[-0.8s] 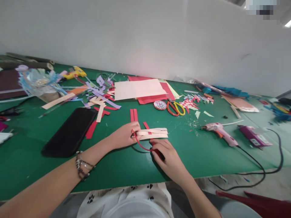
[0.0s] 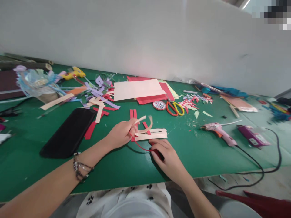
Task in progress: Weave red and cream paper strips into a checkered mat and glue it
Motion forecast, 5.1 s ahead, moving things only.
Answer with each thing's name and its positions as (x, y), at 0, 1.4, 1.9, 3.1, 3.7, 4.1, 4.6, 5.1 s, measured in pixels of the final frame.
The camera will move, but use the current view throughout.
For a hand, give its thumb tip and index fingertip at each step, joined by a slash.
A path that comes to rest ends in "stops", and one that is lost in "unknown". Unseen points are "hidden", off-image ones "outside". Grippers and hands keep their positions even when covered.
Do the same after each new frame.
long folded red paper strip: (146, 150) (145, 153) (145, 153) (145, 153) (149, 142) (151, 137) (151, 134) (151, 134)
left hand: (131, 130)/(139, 128) (141, 135)/(141, 139) (140, 135)/(141, 139) (142, 136)/(139, 138) (142, 132)/(144, 133) (139, 137)/(142, 137) (144, 132)/(147, 133) (141, 132)/(144, 135)
right hand: (154, 152)/(150, 154) (154, 152)/(150, 154) (154, 152)/(150, 153) (154, 152)/(150, 154) (158, 138)/(155, 140) stops

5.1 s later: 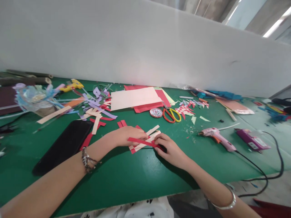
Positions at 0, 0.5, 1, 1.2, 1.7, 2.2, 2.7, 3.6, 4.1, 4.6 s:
left hand: (139, 142)/(142, 145) (141, 142)/(139, 145) (142, 143)/(140, 146) (142, 142)/(141, 146) (140, 141)/(148, 140) (142, 143)/(146, 143) (142, 145)/(148, 143) (142, 143)/(143, 139) (143, 142)/(144, 140) (142, 141)/(146, 139)

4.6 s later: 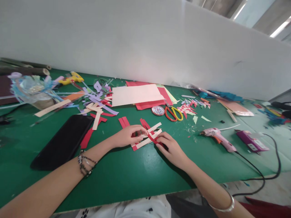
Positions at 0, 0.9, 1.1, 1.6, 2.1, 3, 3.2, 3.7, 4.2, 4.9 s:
left hand: (144, 138)/(147, 136) (144, 137)/(150, 127) (143, 137)/(149, 125) (143, 137)/(148, 123) (143, 137)/(148, 121) (144, 136)/(148, 125) (144, 137)/(147, 125) (143, 134)/(145, 115) (144, 135)/(142, 134) (141, 133)/(148, 124)
right hand: (158, 144)/(155, 146) (158, 143)/(155, 146) (158, 143)/(155, 146) (157, 143)/(156, 146) (158, 143)/(156, 146) (158, 143)/(155, 146) (158, 143)/(155, 145) (158, 143)/(156, 146) (158, 143)/(155, 146) (159, 143)/(157, 139)

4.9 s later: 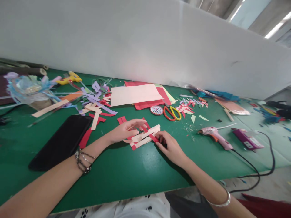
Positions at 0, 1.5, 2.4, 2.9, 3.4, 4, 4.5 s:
left hand: (140, 132)/(146, 123) (140, 148)/(146, 141) (141, 152)/(146, 141) (135, 149)/(137, 139) (124, 140)/(135, 125) (142, 132)/(147, 125) (140, 152)/(146, 139)
right hand: (158, 143)/(156, 138) (153, 150)/(151, 149) (151, 148)/(146, 138) (152, 140)/(148, 134) (154, 134)/(150, 136) (152, 134)/(147, 133) (153, 131)/(151, 130)

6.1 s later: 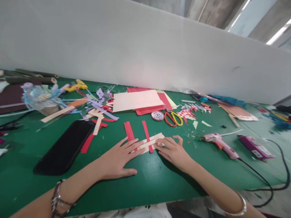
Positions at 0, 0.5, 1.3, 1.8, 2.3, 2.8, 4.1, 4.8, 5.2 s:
red and cream woven paper mat: (141, 145) (142, 146) (143, 147) (142, 148) (142, 148) (140, 148) (137, 148) stops
long folded red paper strip: (147, 136) (147, 136) (147, 136) (147, 136) (147, 136) (146, 138) (137, 139) (134, 139) (134, 139)
left hand: (138, 175)/(147, 150) (136, 175)/(146, 152) (127, 178)/(140, 156) (125, 183)/(139, 157) (121, 187)/(136, 157) (121, 188)/(136, 158) (121, 187)/(137, 157) (128, 172)/(133, 148) (133, 158)/(133, 149)
right hand: (160, 150)/(155, 147) (161, 150)/(157, 149) (163, 146)/(162, 150) (168, 152)/(164, 152) (163, 147)/(162, 147) (151, 157)/(147, 144) (142, 156)/(140, 148) (140, 156)/(138, 148) (139, 157)/(137, 149)

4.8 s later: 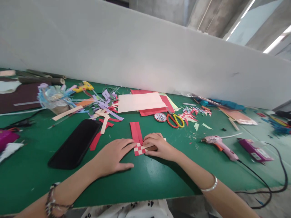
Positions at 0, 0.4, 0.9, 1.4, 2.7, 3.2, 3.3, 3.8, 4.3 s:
left hand: (134, 169)/(138, 147) (138, 156)/(138, 147) (138, 155)/(137, 150) (136, 154)/(136, 154) (134, 180)/(144, 154) (139, 188)/(148, 153) (138, 184)/(147, 153) (144, 154)/(145, 139) (142, 152)/(144, 140)
right hand: (145, 154)/(143, 147) (144, 155)/(142, 148) (143, 155)/(142, 149) (144, 155)/(142, 149) (150, 151)/(146, 151) stops

